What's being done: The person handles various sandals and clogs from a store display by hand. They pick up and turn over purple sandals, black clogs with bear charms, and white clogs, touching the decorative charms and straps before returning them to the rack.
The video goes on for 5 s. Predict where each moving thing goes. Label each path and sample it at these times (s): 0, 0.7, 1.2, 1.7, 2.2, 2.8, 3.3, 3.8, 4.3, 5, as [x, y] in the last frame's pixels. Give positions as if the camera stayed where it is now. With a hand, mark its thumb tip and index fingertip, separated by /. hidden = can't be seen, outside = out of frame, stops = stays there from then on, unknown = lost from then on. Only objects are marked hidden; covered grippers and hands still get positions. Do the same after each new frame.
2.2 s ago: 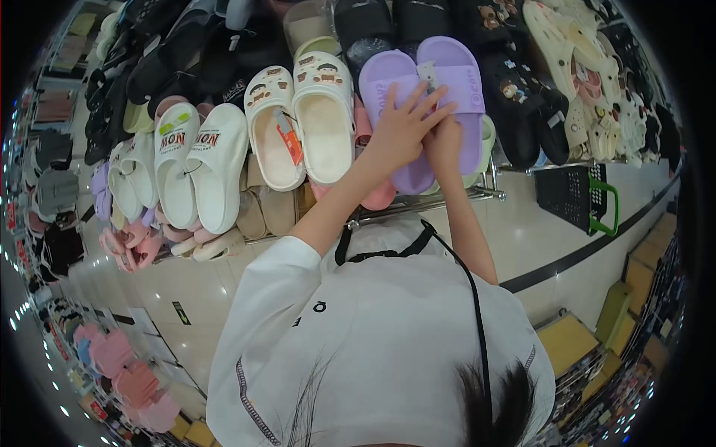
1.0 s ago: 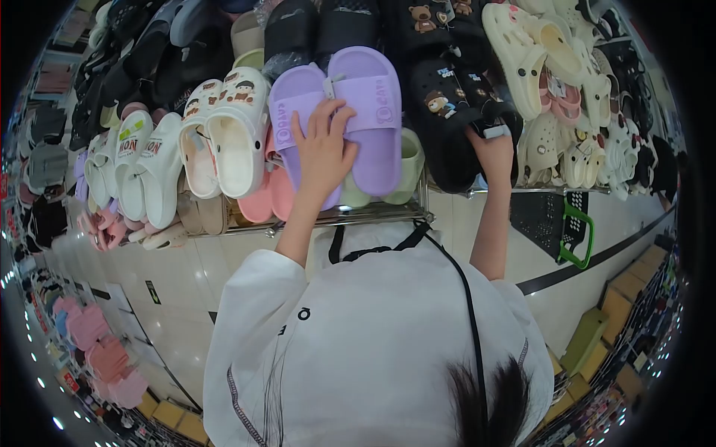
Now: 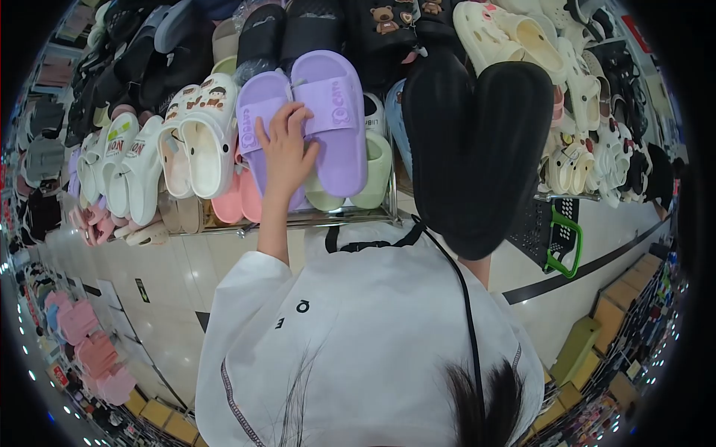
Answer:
pair of small black clogs with cartoon charms: [475, 151] [435, 138] [438, 132] stops
left hand: [312, 146]/[307, 115] [314, 145]/[307, 116] [316, 145]/[309, 116] [335, 137]/[330, 91] [335, 137]/[333, 87] [332, 135]/[333, 88] [333, 135]/[334, 88] [427, 142]/[426, 102] [446, 138]/[431, 105] unknown
right hand: [488, 182]/[486, 164] [432, 145]/[452, 128] [428, 122]/[456, 109] [427, 145]/[459, 130] [436, 166]/[461, 155] [474, 150]/[483, 145] [447, 164]/[449, 160] [487, 122]/[492, 103] [453, 106]/[451, 103] [509, 73]/[522, 65]

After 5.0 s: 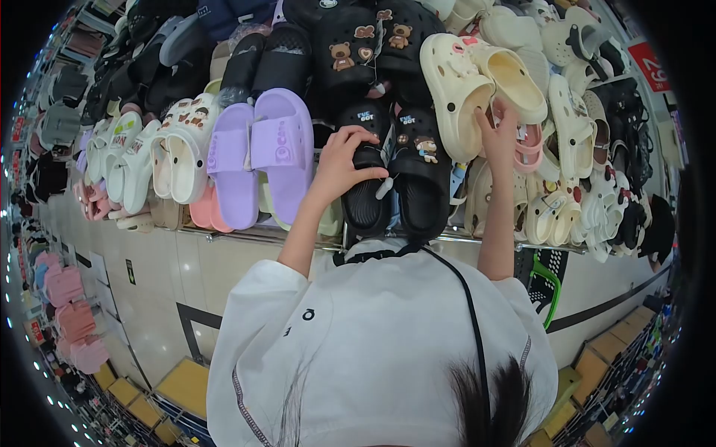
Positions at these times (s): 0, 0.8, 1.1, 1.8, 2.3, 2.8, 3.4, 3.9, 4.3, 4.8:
pair of cream clogs with pink charms: [479, 89] [479, 89] [479, 88] [480, 89] [481, 89] [481, 89] [481, 93] [478, 93] [481, 91] [472, 109]
right hand: [478, 111]/[497, 102] [457, 77]/[465, 71] [460, 71]/[470, 63] [459, 51]/[457, 42] [457, 40]/[458, 35] [462, 54]/[460, 44] [460, 58]/[462, 52] [496, 91]/[497, 78] [482, 88]/[484, 70] [481, 116]/[483, 88]

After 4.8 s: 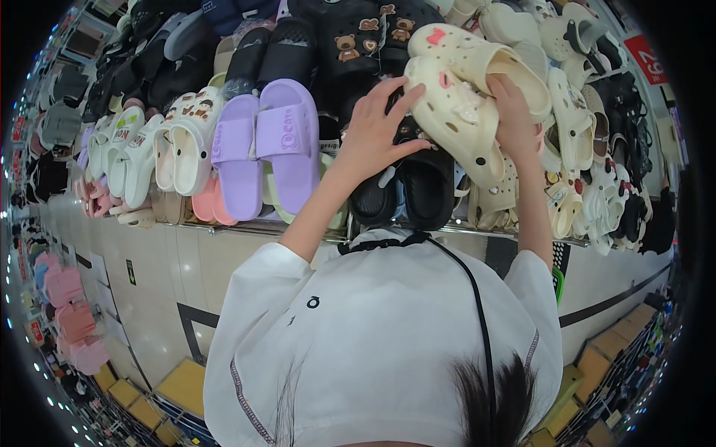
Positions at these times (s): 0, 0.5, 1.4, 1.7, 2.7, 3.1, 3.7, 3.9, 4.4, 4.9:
pair of cream clogs with pink charms: [474, 98] [483, 101] [488, 82] [488, 81] [492, 77] [509, 62] [489, 74] [489, 72] [485, 64] [492, 57]
left hand: [425, 145]/[420, 91] [406, 133]/[405, 105] [401, 129]/[392, 117] [402, 130]/[392, 117] unknown
right hand: [483, 104]/[485, 77] [493, 102]/[502, 83] [481, 78]/[494, 62] [506, 96]/[512, 88] [496, 76]/[510, 79] [514, 59]/[532, 65] [480, 71]/[497, 69] [473, 71]/[493, 62] [461, 70]/[485, 59] [411, 63]/[431, 26]

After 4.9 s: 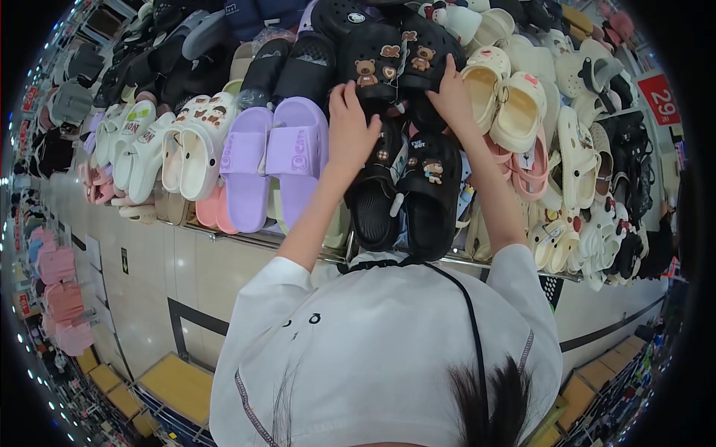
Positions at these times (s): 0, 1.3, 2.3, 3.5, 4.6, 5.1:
pair of large black clogs with bear charms: [396, 74] [405, 90] [428, 80] [434, 86] [435, 94] [435, 94]
left hand: [377, 117]/[356, 84] [363, 82]/[351, 57] [384, 89]/[387, 57] [392, 104]/[400, 70] [407, 155]/[397, 128] [405, 156]/[396, 145]
right hand: [426, 91]/[450, 56] [451, 101]/[457, 82] [474, 94]/[475, 63] [475, 105]/[472, 72] [407, 151]/[412, 142] [427, 204]/[445, 181]

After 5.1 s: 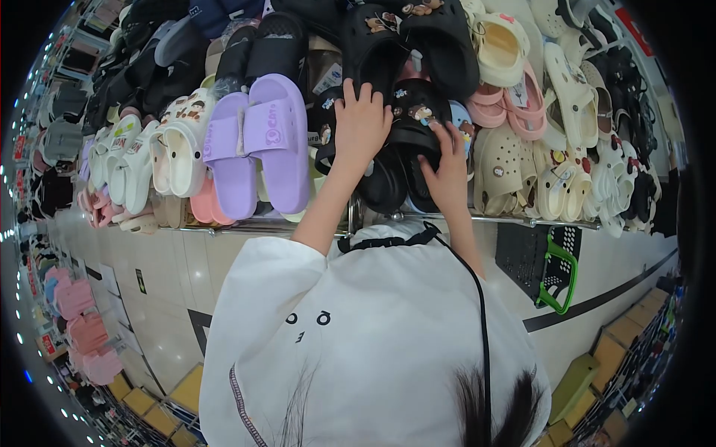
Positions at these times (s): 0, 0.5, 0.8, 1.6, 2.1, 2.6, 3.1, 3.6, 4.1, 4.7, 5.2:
left hand: [387, 110]/[376, 100] [371, 134]/[350, 109] [371, 174]/[343, 136] [400, 141]/[386, 114] [426, 168]/[426, 126] [424, 168]/[428, 137] stops
right hand: [421, 156]/[435, 128] [439, 178]/[460, 154] [439, 191]/[467, 155] [432, 172]/[458, 143] [430, 166]/[451, 140] [469, 149]/[475, 140] [458, 152]/[469, 143] [492, 184]/[506, 176] [491, 178]/[502, 172] [534, 155]/[537, 156] [533, 148]/[539, 146]

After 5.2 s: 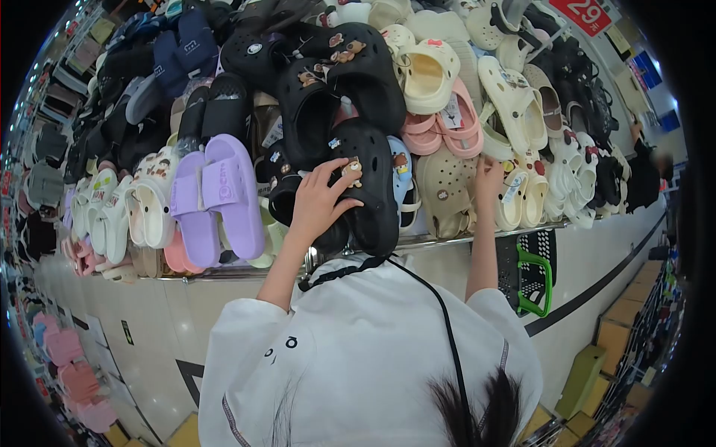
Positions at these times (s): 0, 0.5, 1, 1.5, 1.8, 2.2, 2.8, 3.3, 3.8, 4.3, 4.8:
pair of purple slide sandals: [216, 199] [216, 199] [216, 199] [216, 199] [216, 199] [216, 199] [221, 201] [186, 209] [209, 200] [173, 220] [204, 200]
left hand: [356, 205]/[356, 175] [360, 201]/[354, 166] [359, 200]/[355, 167] [358, 200]/[342, 159] [313, 190]/[304, 168] [236, 199]/[207, 185] [223, 196]/[204, 196] [182, 205]/[178, 188] [222, 207]/[212, 190] [192, 219]/[182, 202] [200, 204]/[182, 191]
right hand: [478, 164]/[485, 160] [359, 185]/[361, 170] [396, 175]/[411, 170] [373, 164]/[378, 152] [342, 177]/[345, 168] [350, 177]/[350, 169] [352, 174]/[353, 167] unknown

